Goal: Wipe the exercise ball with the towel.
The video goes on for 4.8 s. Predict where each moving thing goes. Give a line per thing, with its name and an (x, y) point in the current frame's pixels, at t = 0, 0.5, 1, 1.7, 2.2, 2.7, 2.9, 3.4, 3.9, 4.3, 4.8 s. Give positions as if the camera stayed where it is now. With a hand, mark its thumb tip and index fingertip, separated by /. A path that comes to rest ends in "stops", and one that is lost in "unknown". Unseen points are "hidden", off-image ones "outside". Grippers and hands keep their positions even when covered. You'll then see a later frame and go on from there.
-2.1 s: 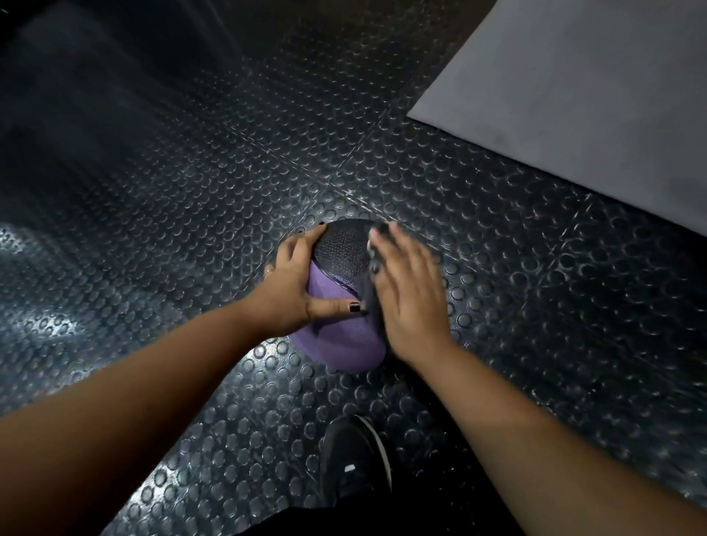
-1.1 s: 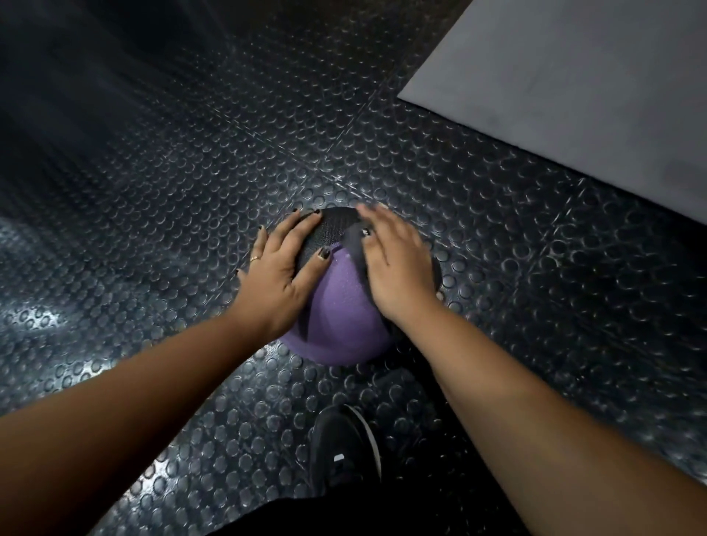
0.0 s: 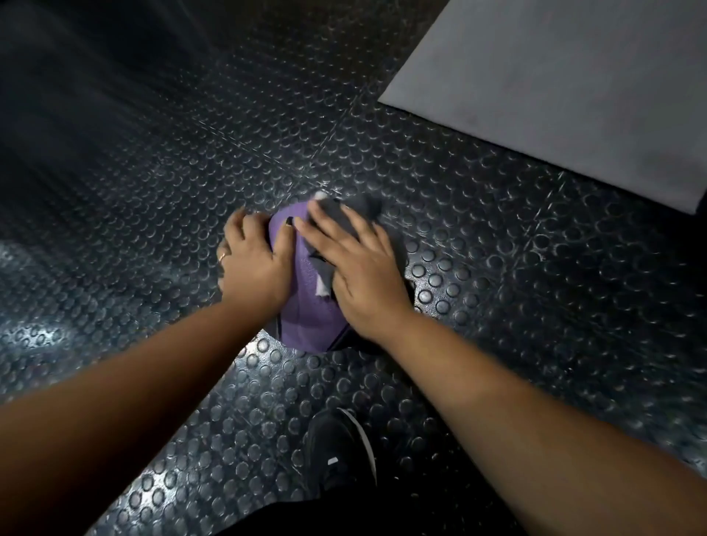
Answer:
purple and black medicine ball: (323, 276) (324, 271) (290, 280) (238, 314) (242, 314) (270, 292) (273, 288) (332, 311) (389, 327) (401, 338) (419, 334)
grey towel with black and white stripes: (347, 243) (387, 290) (411, 304) (313, 288) (259, 297) (274, 245) (320, 304) (434, 265) (454, 281) (445, 303) (458, 318)
left hand: (288, 217)/(268, 214) (286, 206)/(295, 200) (216, 227)/(229, 213) (187, 297)/(183, 275) (194, 299)/(193, 274) (264, 274)/(251, 244) (261, 263)/(250, 236) (333, 330)/(263, 252) (398, 361)/(331, 255) (430, 387)/(360, 259) (418, 390)/(388, 253)
right hand: (331, 259)/(299, 215) (400, 239)/(370, 268) (425, 275)/(434, 243) (291, 245)/(285, 265) (240, 306)/(223, 271) (270, 226)/(266, 200) (331, 315)/(314, 278) (441, 203)/(429, 187) (388, 231)/(381, 247) (429, 269)/(405, 246) (448, 313)/(447, 249)

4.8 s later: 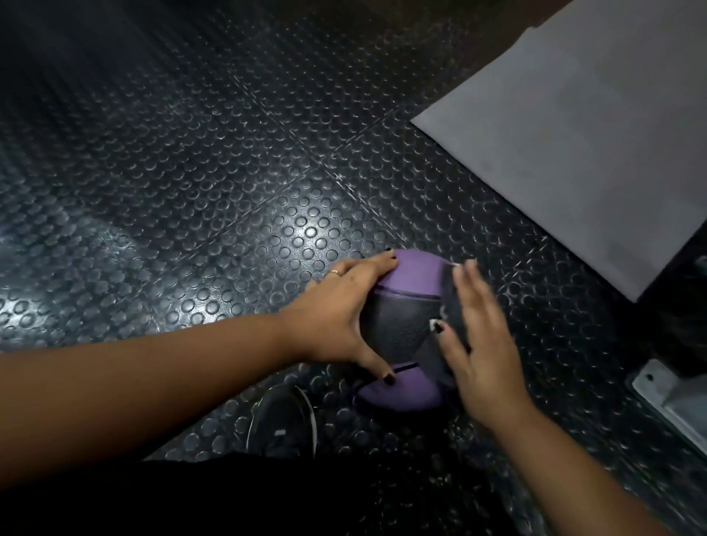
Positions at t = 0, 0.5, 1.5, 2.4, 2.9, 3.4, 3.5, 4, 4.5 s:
purple and black medicine ball: (407, 332) (458, 322) (484, 413) (473, 433) (465, 397) (474, 412) (459, 394) (473, 399) (483, 392)
grey towel with black and white stripes: (446, 326) (478, 320) (513, 427) (487, 350) (493, 363) (492, 353) (464, 356) (506, 345) (549, 429)
left hand: (394, 379)/(397, 254) (444, 375)/(457, 257) (467, 359)/(471, 325) (445, 398)/(453, 352) (434, 350)/(435, 317) (451, 358)/(464, 331) (438, 339)/(448, 312) (435, 356)/(439, 325) (444, 341)/(447, 311)
right hand: (440, 319)/(453, 265) (443, 339)/(433, 293) (554, 387)/(533, 378) (460, 317)/(452, 323) (454, 327)/(446, 308) (474, 310)/(459, 316) (482, 330)/(471, 307) (481, 303)/(469, 309) (554, 396)/(522, 388)

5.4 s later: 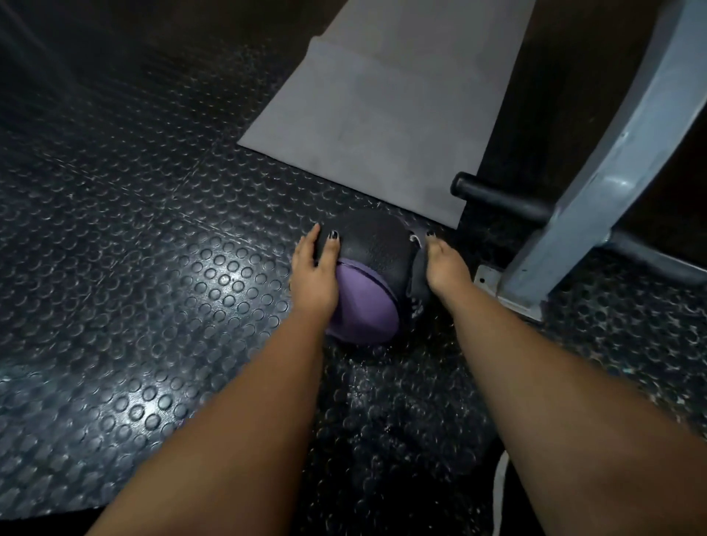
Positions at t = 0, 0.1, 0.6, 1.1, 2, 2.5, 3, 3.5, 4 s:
purple and black medicine ball: (369, 277) (368, 276) (360, 274) (354, 270) (369, 264) (369, 272) (377, 270) (358, 275) (368, 278)
grey towel with black and white stripes: (420, 267) (425, 292) (364, 226) (365, 276) (371, 270) (351, 223) (401, 272) (381, 243) (402, 212)
left hand: (336, 233)/(320, 224) (331, 229)/(315, 224) (322, 217)/(307, 221) (312, 213)/(308, 223) (333, 213)/(325, 214) (318, 224)/(330, 213) (320, 218)/(336, 208) (307, 225)/(325, 213) (316, 227)/(318, 221)
right hand: (429, 233)/(426, 239) (432, 262)/(422, 275) (376, 202)/(369, 193) (353, 304)/(337, 268) (351, 302)/(350, 260) (342, 200)/(348, 206) (401, 289)/(396, 254) (386, 248)/(380, 216) (415, 189)/(405, 163)

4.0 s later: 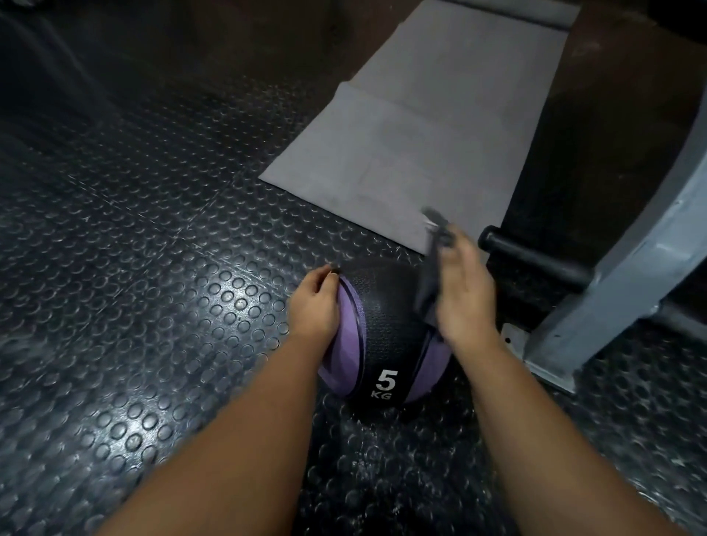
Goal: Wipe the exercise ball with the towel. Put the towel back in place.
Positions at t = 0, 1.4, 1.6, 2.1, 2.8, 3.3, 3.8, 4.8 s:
purple and black medicine ball: (386, 334) (394, 337) (385, 338) (380, 335) (375, 325) (371, 332) (373, 337) (363, 319)
grey towel with black and white stripes: (432, 271) (416, 278) (469, 340) (438, 325) (402, 270) (485, 357) (585, 280) (612, 214)
left hand: (334, 275)/(336, 267) (339, 280)/(352, 270) (320, 286)/(335, 277) (310, 293)/(325, 286) (309, 287)/(317, 286) (299, 291)/(311, 291) (365, 283)/(349, 265) (432, 244)/(420, 244)
right hand: (447, 247)/(438, 219) (422, 263)/(409, 261) (471, 317)/(457, 319) (454, 335)/(450, 319) (417, 259)/(409, 247) (511, 322)/(485, 338) (590, 267)/(596, 272) (666, 202)/(649, 192)

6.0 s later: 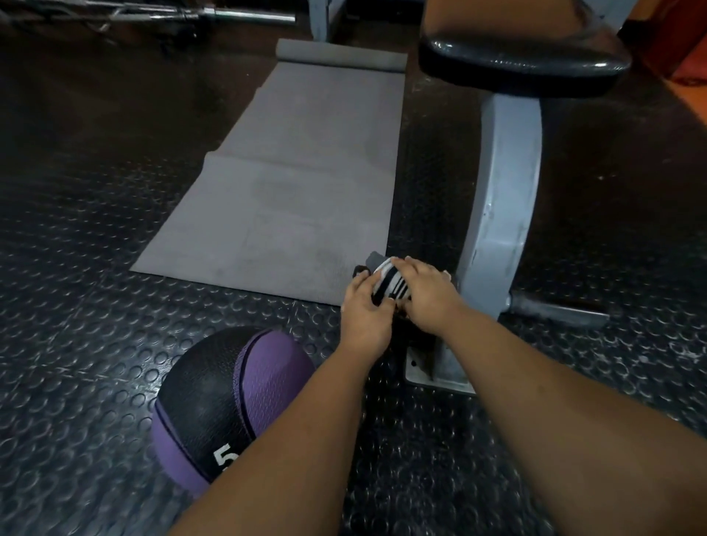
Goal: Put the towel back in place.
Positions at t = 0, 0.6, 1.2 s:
grey towel with black and white stripes: (395, 283) (395, 286) (387, 298)
left hand: (387, 298)/(382, 273) (364, 307)/(358, 287) (331, 269)/(321, 237)
right hand: (398, 300)/(395, 255) (410, 308)/(397, 255) (386, 282)/(380, 228)

